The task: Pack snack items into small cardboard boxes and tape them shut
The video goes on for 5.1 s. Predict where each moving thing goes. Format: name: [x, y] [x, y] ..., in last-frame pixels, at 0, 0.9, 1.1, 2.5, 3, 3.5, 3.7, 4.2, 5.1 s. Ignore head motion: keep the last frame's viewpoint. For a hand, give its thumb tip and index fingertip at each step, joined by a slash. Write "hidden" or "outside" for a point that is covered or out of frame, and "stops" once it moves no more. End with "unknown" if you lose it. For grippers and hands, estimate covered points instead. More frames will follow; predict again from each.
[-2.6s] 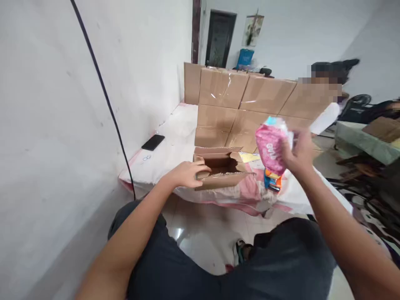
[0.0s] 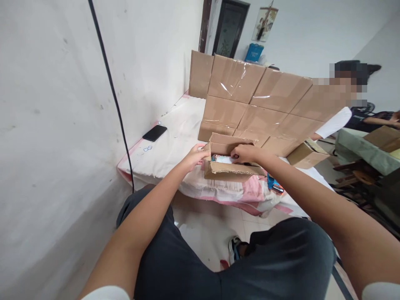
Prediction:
orange and blue tape dispenser: [274, 184] [274, 184] [274, 184] [274, 184] [273, 178] [275, 175] [276, 176] [287, 178] [307, 183]
left hand: [211, 154]/[207, 147] [209, 140]/[215, 142] [216, 140]/[220, 139] [221, 155]/[222, 153] [228, 166]/[233, 157] [265, 189]/[263, 185] [279, 188]/[276, 188] [292, 207]/[286, 211] [292, 213]/[282, 216]
right hand: [236, 162]/[234, 161] [251, 156]/[247, 157] [251, 158]/[248, 153] [274, 155]/[281, 147] [275, 170]/[274, 171] [284, 176]/[279, 172] [295, 176]/[283, 170] unknown

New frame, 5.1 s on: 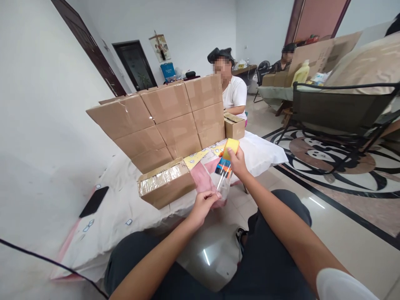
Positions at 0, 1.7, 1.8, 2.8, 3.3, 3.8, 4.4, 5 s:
orange and blue tape dispenser: [228, 156] hidden [235, 164] [242, 154] [217, 160] [215, 158] stops
strip of clear tape: [222, 182] [216, 193] [219, 192] [208, 197] [204, 199] [181, 205] [174, 209] [182, 191]
left hand: [222, 193]/[222, 198] [216, 199]/[218, 202] [216, 201]/[218, 204] [213, 209]/[214, 214] [202, 199]/[205, 201] [180, 204]/[183, 205] [173, 214]/[176, 214] [183, 194]/[188, 194]

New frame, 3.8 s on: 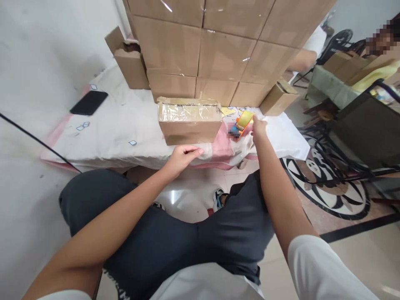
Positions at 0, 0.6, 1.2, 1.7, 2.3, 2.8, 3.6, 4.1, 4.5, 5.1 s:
small cardboard box: [189, 122] [189, 122] [189, 122] [191, 118] [190, 113] [189, 110] [188, 113] [188, 114] [190, 114] [191, 117]
strip of clear tape: [203, 152] [198, 152] [211, 139] [270, 95] [214, 103] [210, 108] [212, 109] [212, 108] [217, 101] [215, 100]
left hand: [205, 151]/[204, 153] [194, 157]/[195, 158] [211, 142]/[211, 145] [210, 134]/[212, 133] [192, 123]/[193, 107] [190, 124]/[193, 106] [199, 131]/[205, 120] [206, 133]/[214, 124] [207, 134]/[215, 124] [212, 134]/[222, 122]

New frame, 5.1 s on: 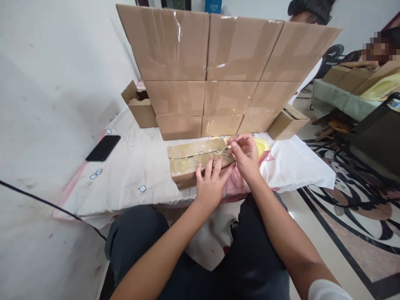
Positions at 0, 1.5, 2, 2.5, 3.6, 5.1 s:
small cardboard box: [200, 162] [212, 161] [217, 159] [216, 162] [211, 159] [206, 155]
small white sticker: hidden hidden hidden [267, 144] [227, 162] [222, 167]
left hand: [224, 178]/[233, 165] [224, 177]/[231, 158] [224, 169]/[234, 154] [223, 168]/[233, 154] [212, 173]/[225, 162] [208, 173]/[222, 163]
right hand: [231, 142]/[237, 142] [232, 130]/[234, 129] [265, 147]/[259, 143] [264, 144]/[262, 145] [228, 165]/[225, 166] [226, 170]/[219, 171]

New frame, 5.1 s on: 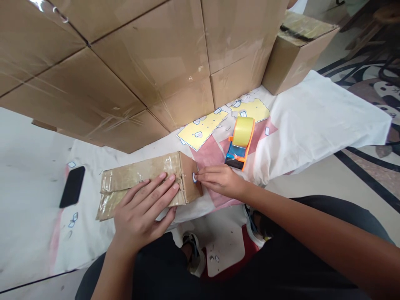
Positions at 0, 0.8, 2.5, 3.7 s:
small cardboard box: [150, 185] [147, 188] [134, 185] [334, 76]
left hand: [170, 201]/[180, 186] [177, 207]/[178, 192] [170, 201]/[150, 210] [341, 113]/[388, 75]
right hand: [200, 182]/[192, 184] [199, 199]/[185, 186] [170, 197]/[179, 182] [338, 113]/[345, 108]

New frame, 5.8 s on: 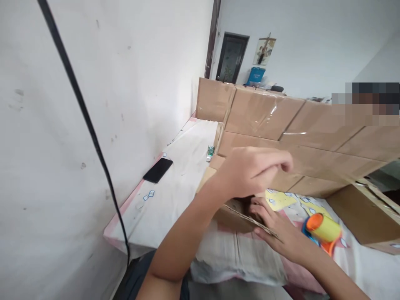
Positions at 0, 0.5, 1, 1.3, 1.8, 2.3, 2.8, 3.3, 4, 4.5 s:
small cardboard box: [236, 210] [265, 217] [265, 212] [262, 213] [274, 230] [274, 247] [269, 245] [281, 247] [274, 238] [265, 237]
green and white drink carton: [210, 153] [202, 152] [200, 151] [199, 154] [239, 165] [321, 237] [273, 231] [253, 243] [248, 235] hidden
left hand: [269, 163]/[288, 177] [215, 156]/[211, 154] [208, 154]/[203, 151] [203, 159]/[196, 149] [264, 166]/[259, 138] [322, 238]/[337, 226] [252, 205]/[249, 194] [243, 227]/[235, 202] [244, 211]/[236, 209] [245, 208]/[239, 187]
right hand: [254, 226]/[248, 216] [305, 239]/[307, 231] [302, 232]/[308, 230] [298, 229]/[308, 229] [318, 238]/[308, 228] [304, 241]/[304, 212] [276, 236]/[267, 213] [271, 250]/[252, 231] [257, 235]/[249, 222] [299, 232]/[297, 209]

